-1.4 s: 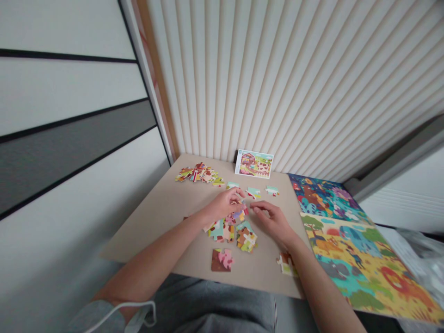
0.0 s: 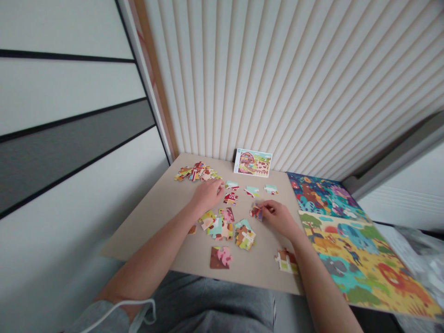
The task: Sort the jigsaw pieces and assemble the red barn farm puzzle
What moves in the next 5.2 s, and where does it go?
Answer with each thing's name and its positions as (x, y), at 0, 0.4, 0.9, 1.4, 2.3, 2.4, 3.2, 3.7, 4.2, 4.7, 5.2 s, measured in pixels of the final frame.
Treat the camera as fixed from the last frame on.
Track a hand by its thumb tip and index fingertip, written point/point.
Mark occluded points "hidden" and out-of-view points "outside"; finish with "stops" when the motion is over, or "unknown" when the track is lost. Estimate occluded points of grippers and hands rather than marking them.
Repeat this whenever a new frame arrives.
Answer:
brown and green fence jigsaw piece: (245, 238) (244, 237) (256, 223) (263, 214) (275, 202) (274, 205) (263, 223) (262, 231) stops
plain mint sky jigsaw piece: (242, 226) (242, 224) (241, 223) (245, 223) (245, 195) (245, 207) (243, 230) stops
barn roof peak jigsaw piece: hidden hidden (243, 235) (244, 233) (246, 211) (247, 222) (240, 243) stops
left hand: (223, 189)/(225, 188) (242, 212)/(241, 211) (243, 230)/(246, 218) (244, 234)/(251, 218) (244, 205)/(248, 189) (244, 212)/(251, 195) (240, 231)/(249, 225) (235, 204)/(236, 205) (206, 184)/(205, 183) (212, 192)/(213, 192) (227, 201)/(235, 195)
right hand: (261, 207)/(258, 207) (250, 244)/(242, 225) (261, 221)/(258, 219) (265, 215)/(265, 215) (276, 198)/(276, 204) (274, 199)/(274, 205) (263, 220)/(257, 220) (264, 212)/(262, 215) (264, 209)/(262, 213) (262, 212)/(261, 215) (266, 207)/(261, 205)

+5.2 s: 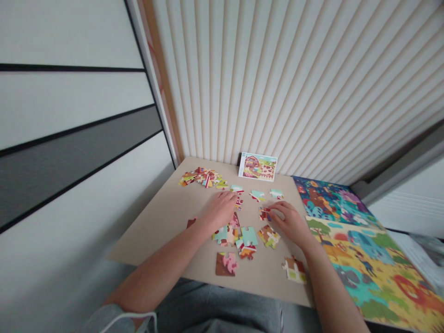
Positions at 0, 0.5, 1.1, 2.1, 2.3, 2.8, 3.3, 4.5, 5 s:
plain mint sky jigsaw piece: (249, 236) (249, 236) (249, 236) (249, 236) (249, 236) (249, 236) (249, 236) (249, 236) (263, 233)
right hand: (272, 212)/(267, 210) (270, 217)/(264, 213) (257, 215)/(253, 211) (239, 204)/(235, 200) (243, 202)/(239, 197) (260, 201)/(258, 193) (267, 200)/(264, 197) (253, 216)/(248, 215) (261, 236)/(257, 223)

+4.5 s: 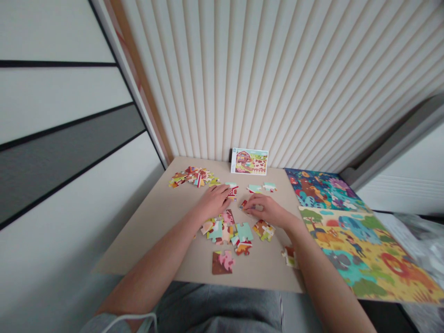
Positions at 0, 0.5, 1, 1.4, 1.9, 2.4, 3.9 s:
plain mint sky jigsaw piece: (243, 231) (258, 227) stops
barn roof peak jigsaw piece: (242, 246) (242, 246) (240, 241) (250, 192) (238, 188) (240, 189) (242, 188)
right hand: (247, 212)/(242, 211) (256, 231)/(251, 218) (242, 247)/(239, 234) (249, 188)/(252, 189) (243, 185)/(244, 184) (253, 192)/(251, 186) (260, 192)/(257, 184)

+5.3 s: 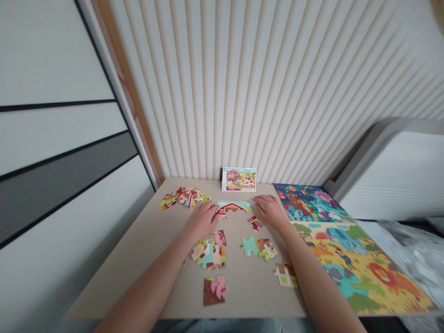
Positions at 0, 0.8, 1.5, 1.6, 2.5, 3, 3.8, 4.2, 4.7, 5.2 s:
peach and brown jigsaw piece: (219, 258) (219, 258) (219, 258) (219, 258) (219, 258) (219, 258) (219, 258) (218, 252) (227, 248) (228, 249)
right hand: (258, 205)/(253, 202) (264, 209)/(261, 199) (260, 208)/(256, 203) (259, 209)/(255, 205) (259, 210)/(256, 205) (260, 211)/(257, 203) (244, 224)/(241, 219) (210, 270)/(212, 246) (226, 264)/(221, 246) (202, 267)/(207, 247)

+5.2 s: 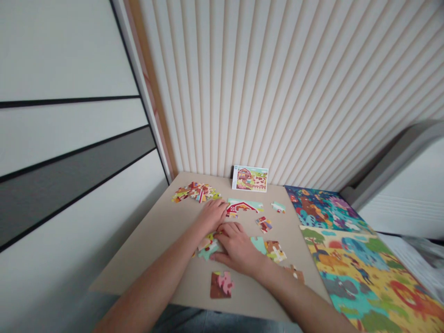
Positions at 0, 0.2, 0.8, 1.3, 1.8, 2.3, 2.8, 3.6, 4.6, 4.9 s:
plain mint sky jigsaw piece: (258, 244) (258, 244) (258, 244) (258, 244) (258, 244) (258, 244) (258, 244) (258, 244) (257, 242) (271, 210)
mint sky jigsaw piece with green treetops: (210, 252) (208, 251) (240, 222) (261, 204) (262, 206) stops
right hand: (210, 261)/(215, 243) (212, 261)/(219, 245) (247, 220)/(246, 218) (261, 209)/(262, 203) (262, 210)/(262, 204) (266, 213)/(258, 208) (266, 213)/(260, 212) (255, 235)/(252, 230) (259, 246)/(258, 235) (276, 207)/(272, 204)

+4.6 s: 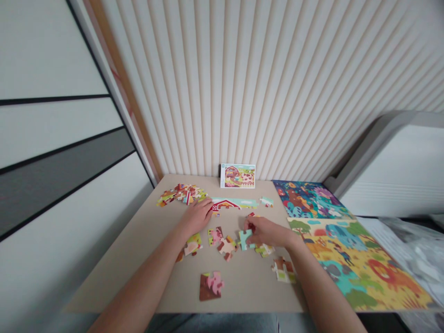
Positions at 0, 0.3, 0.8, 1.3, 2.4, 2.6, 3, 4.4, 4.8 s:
plain mint sky jigsaw piece: (246, 239) (259, 205) (263, 207) (261, 206) stops
right hand: (248, 242)/(247, 231) (264, 202)/(261, 199) (270, 203)/(263, 199) (266, 209)/(266, 202) (271, 204)/(266, 197) (272, 203)/(269, 198) (276, 205)/(270, 197) (278, 206)/(275, 204) (276, 204)/(273, 203)

